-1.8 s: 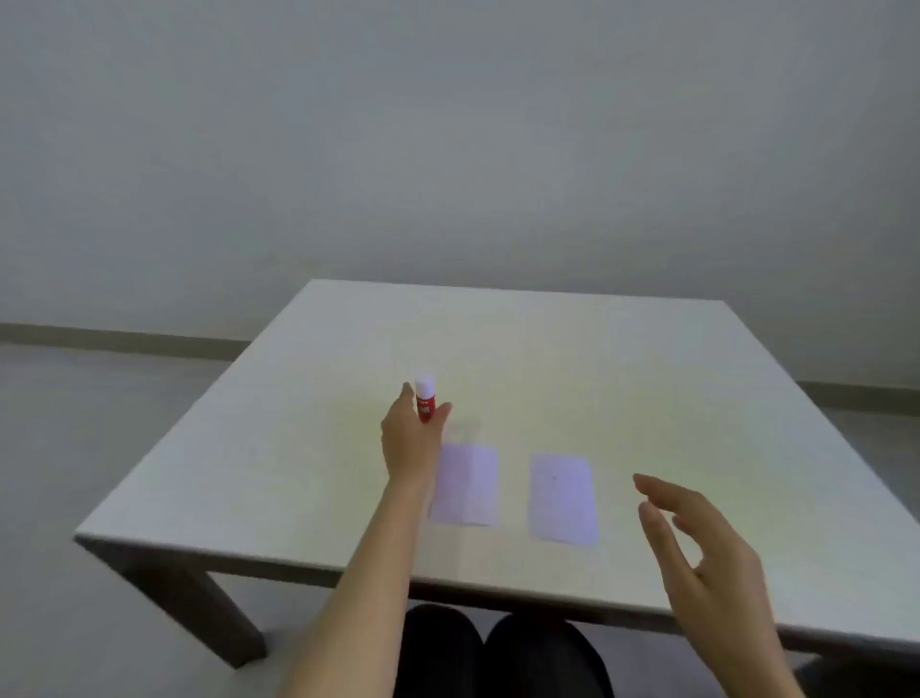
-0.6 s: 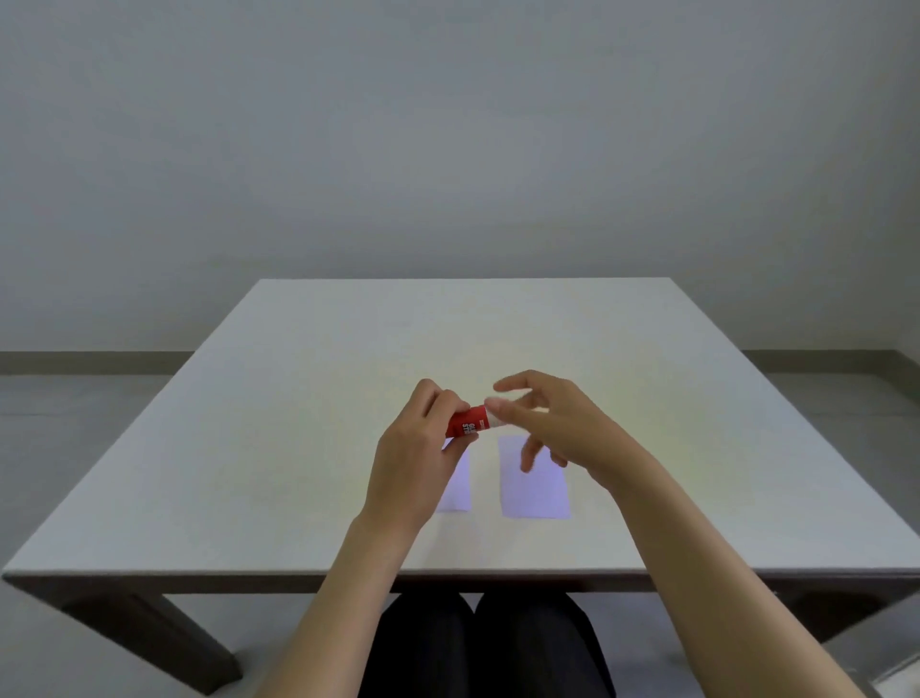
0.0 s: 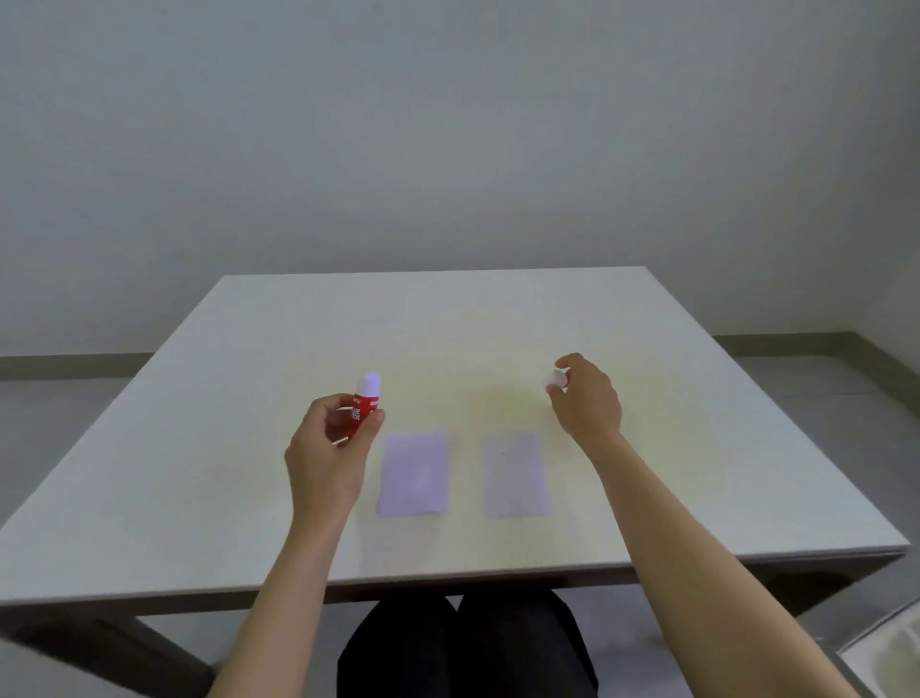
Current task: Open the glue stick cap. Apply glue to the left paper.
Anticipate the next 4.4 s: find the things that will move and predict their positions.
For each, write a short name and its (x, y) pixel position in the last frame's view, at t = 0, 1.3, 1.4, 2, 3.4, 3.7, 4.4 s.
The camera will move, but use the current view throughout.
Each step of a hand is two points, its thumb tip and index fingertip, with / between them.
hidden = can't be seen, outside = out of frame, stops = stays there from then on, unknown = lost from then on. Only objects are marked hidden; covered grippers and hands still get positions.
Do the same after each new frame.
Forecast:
red glue stick: (364, 409) (440, 402) (443, 400) (443, 404) (411, 428) (400, 464) (432, 427)
left hand: (376, 407)/(364, 404) (438, 394)/(424, 393) (437, 392)/(423, 390) (441, 399)/(425, 396) (396, 503)/(400, 423) stops
right hand: (561, 378)/(558, 367) (475, 404)/(458, 406) (471, 413)/(460, 408) (478, 408)/(460, 442) (408, 432)/(411, 426) (396, 468)/(398, 468) (429, 430)/(437, 429)

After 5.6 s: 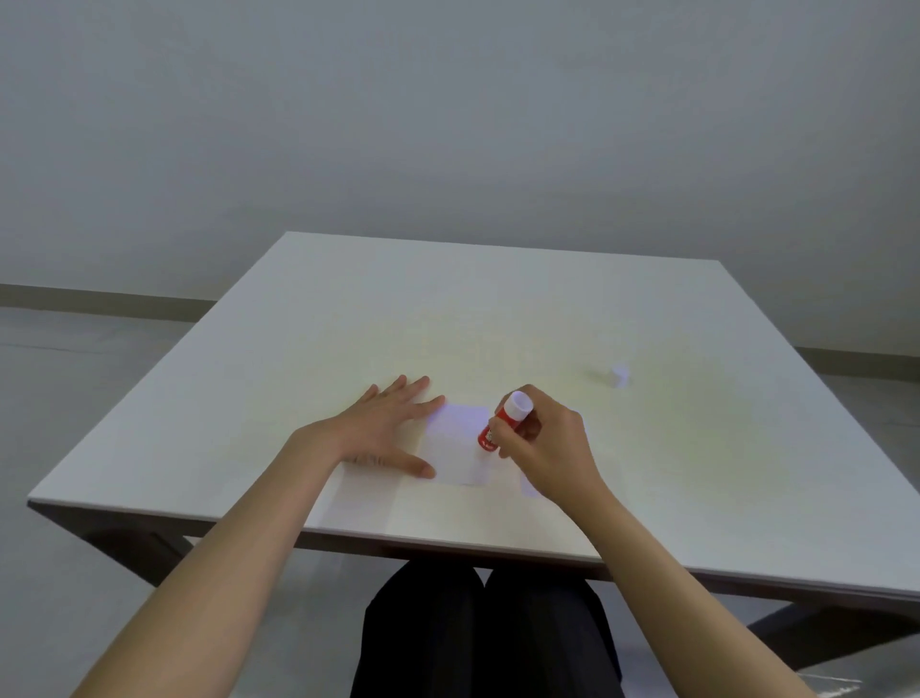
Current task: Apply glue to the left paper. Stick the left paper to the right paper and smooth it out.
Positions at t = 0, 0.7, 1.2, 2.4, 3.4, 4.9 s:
red glue stick: (502, 425) (473, 423) (528, 395) (397, 332) (395, 348) (396, 349)
pale lavender paper slip: (457, 445) (457, 445) (457, 445) (457, 445) (452, 447) (555, 373)
left hand: (434, 471)/(442, 391) (435, 472)/(443, 390) (434, 471)/(440, 385) (401, 332)/(405, 331) (401, 345)/(400, 343) (515, 374)/(515, 396)
right hand: (497, 426)/(504, 429) (468, 422)/(477, 427) (543, 391)/(537, 391) (461, 456)/(451, 441) (496, 508)/(485, 510) (581, 410)/(585, 419)

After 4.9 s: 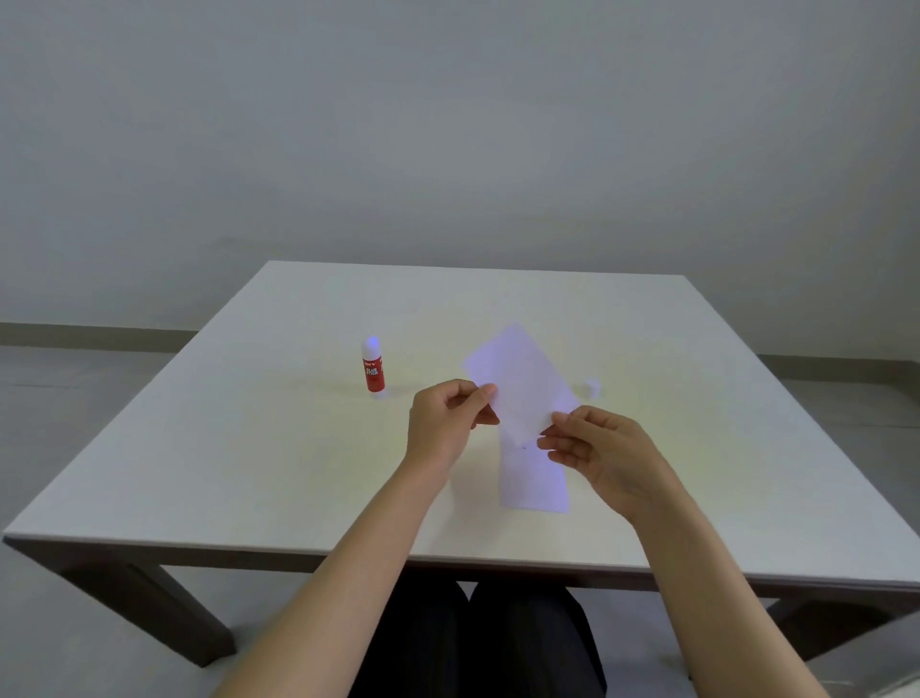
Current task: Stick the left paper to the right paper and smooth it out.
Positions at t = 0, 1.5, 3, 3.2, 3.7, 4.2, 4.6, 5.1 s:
pale lavender paper slip: (520, 386) (534, 458) (537, 464) (538, 463) (466, 464) stops
left hand: (488, 389)/(489, 410) (501, 461)/(496, 446) (506, 466)/(503, 416) (523, 478)/(523, 424) (513, 492)/(513, 428) (457, 493)/(458, 422) stops
right hand: (552, 420)/(554, 429) (559, 469)/(571, 485) (569, 479)/(581, 484) (567, 477)/(581, 480) (556, 472)/(573, 478) (496, 501)/(504, 462) (470, 473)/(476, 423) (465, 475)/(480, 427)

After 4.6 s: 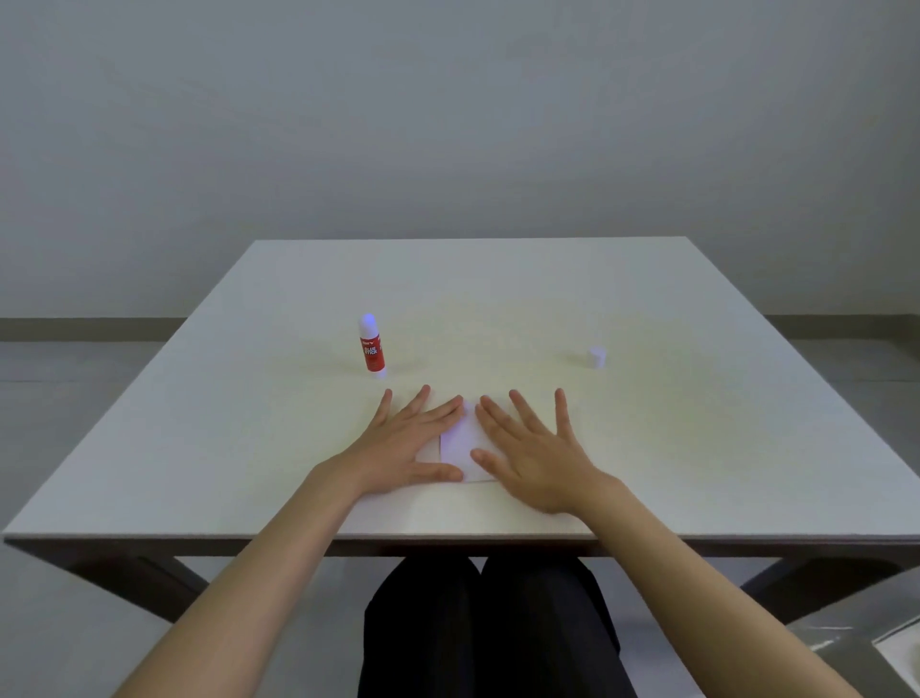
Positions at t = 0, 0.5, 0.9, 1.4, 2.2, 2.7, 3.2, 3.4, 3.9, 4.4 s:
right hand: (476, 450)/(480, 398) (471, 452)/(483, 402) (469, 501)/(476, 437) (455, 490)/(449, 440) (477, 492)/(475, 432) (487, 476)/(484, 420) (487, 439)/(489, 390) (459, 488)/(450, 432) (491, 448)/(484, 402) (490, 504)/(476, 443)

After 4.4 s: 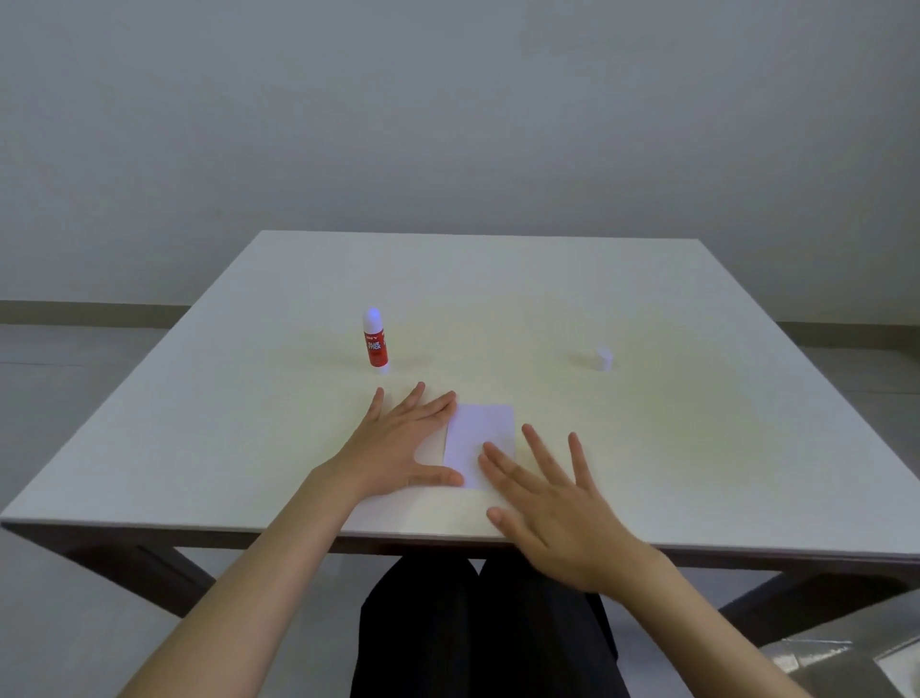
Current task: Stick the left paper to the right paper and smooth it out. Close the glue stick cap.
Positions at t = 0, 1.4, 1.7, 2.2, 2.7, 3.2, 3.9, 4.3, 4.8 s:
red glue stick: (377, 344) (376, 339) (453, 338) (494, 342) (492, 357) (508, 359) (518, 355) (503, 352) (420, 354)
white glue stick cap: (604, 358) (604, 358) (604, 358) (604, 358) (604, 358) (604, 358) (604, 358) (604, 358) (556, 353)
left hand: (465, 475)/(455, 393) (377, 335)/(383, 344) (453, 321)/(462, 314) (497, 330)/(506, 309) (502, 349)/(505, 330) (517, 360)/(515, 338) (528, 350)/(522, 334) (516, 345)/(507, 331) (440, 363)/(445, 342)
right hand: (491, 506)/(479, 443) (502, 425)/(493, 380) (491, 387)/(480, 350) (488, 382)/(489, 388) (503, 390)/(487, 395) (480, 392)/(505, 393) (485, 379)/(532, 382) (496, 393)/(498, 390) (592, 376)/(593, 343)

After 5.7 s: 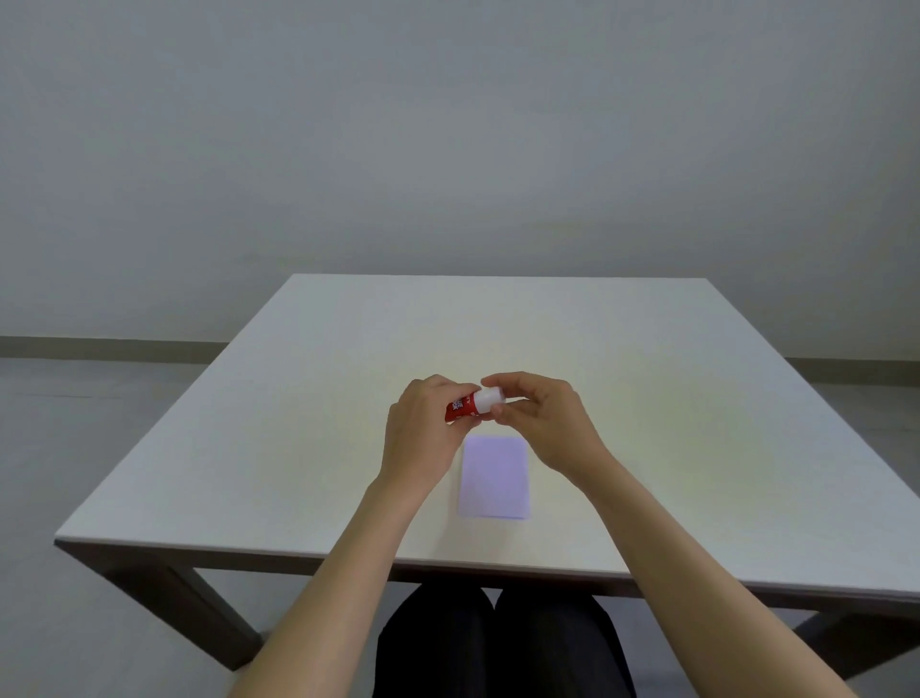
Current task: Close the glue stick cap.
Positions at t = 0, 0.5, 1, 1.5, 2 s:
red glue stick: (460, 407) (461, 417) (457, 401) (412, 384) (417, 388)
white glue stick cap: (489, 399) (487, 410) (465, 380) (412, 361) (417, 368)
left hand: (481, 412)/(484, 393) (483, 426)/(474, 407) (479, 407)/(451, 399) (435, 378)/(406, 381) (440, 387)/(410, 385)
right hand: (494, 406)/(482, 385) (480, 395)/(504, 420) (499, 362)/(527, 412) (546, 404)/(541, 433) (550, 406)/(549, 433)

